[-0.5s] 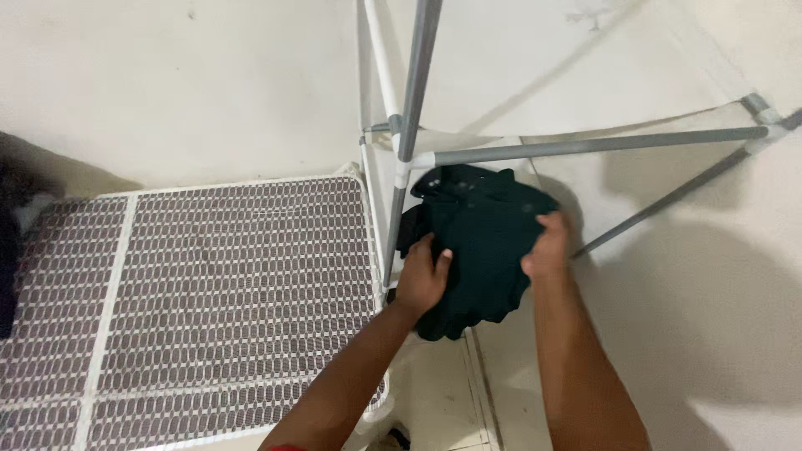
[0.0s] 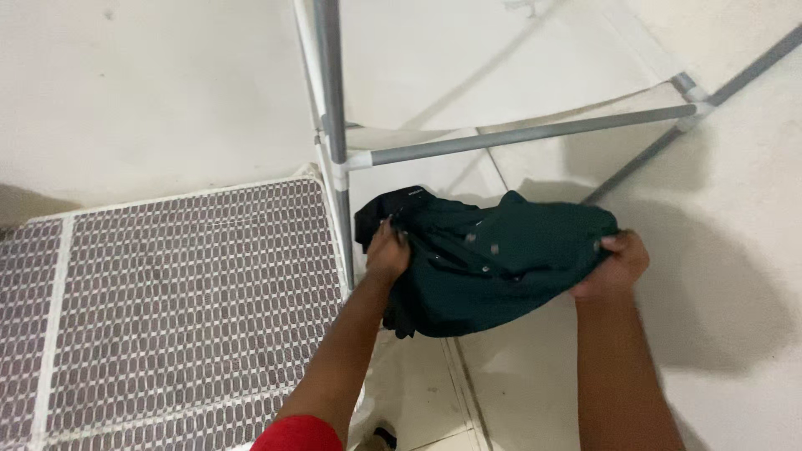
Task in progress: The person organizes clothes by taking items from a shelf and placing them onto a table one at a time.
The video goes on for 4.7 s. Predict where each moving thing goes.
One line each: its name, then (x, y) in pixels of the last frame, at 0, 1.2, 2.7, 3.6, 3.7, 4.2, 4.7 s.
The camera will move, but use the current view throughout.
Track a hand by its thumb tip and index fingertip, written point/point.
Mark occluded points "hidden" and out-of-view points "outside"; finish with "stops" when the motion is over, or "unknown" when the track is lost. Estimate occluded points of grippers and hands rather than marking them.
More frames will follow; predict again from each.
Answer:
dark green shirt: (491, 263) (532, 326) (246, 365) (4, 311) outside outside outside
left hand: (402, 235)/(390, 217) (492, 276)/(497, 244) (126, 399)/(123, 329) outside outside outside outside
right hand: (611, 251)/(610, 244) (608, 255)/(597, 246) (186, 407)/(197, 365) outside outside outside outside

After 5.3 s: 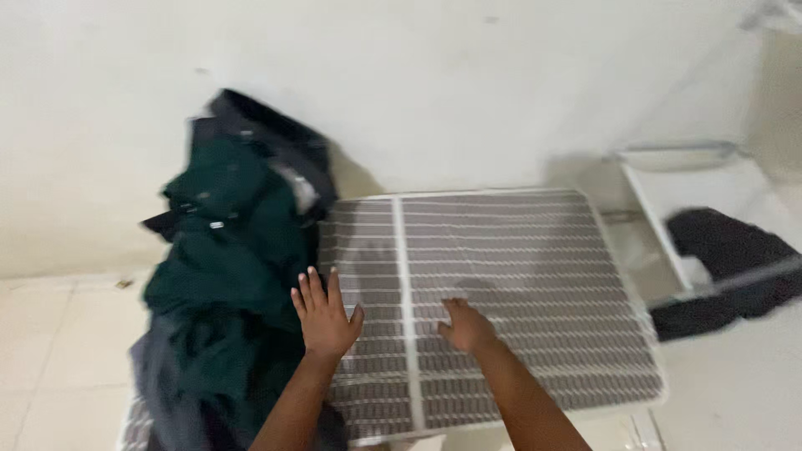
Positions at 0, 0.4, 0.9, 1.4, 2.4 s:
left hand: (359, 308)/(330, 272) (485, 363)/(470, 318) (621, 383)/(607, 343) (691, 340)/(682, 310) (712, 281)/(693, 247)
right hand: (440, 328)/(447, 301) (547, 375)/(553, 354) (666, 392)/(672, 376) (701, 353)/(709, 340) (736, 268)/(752, 251)

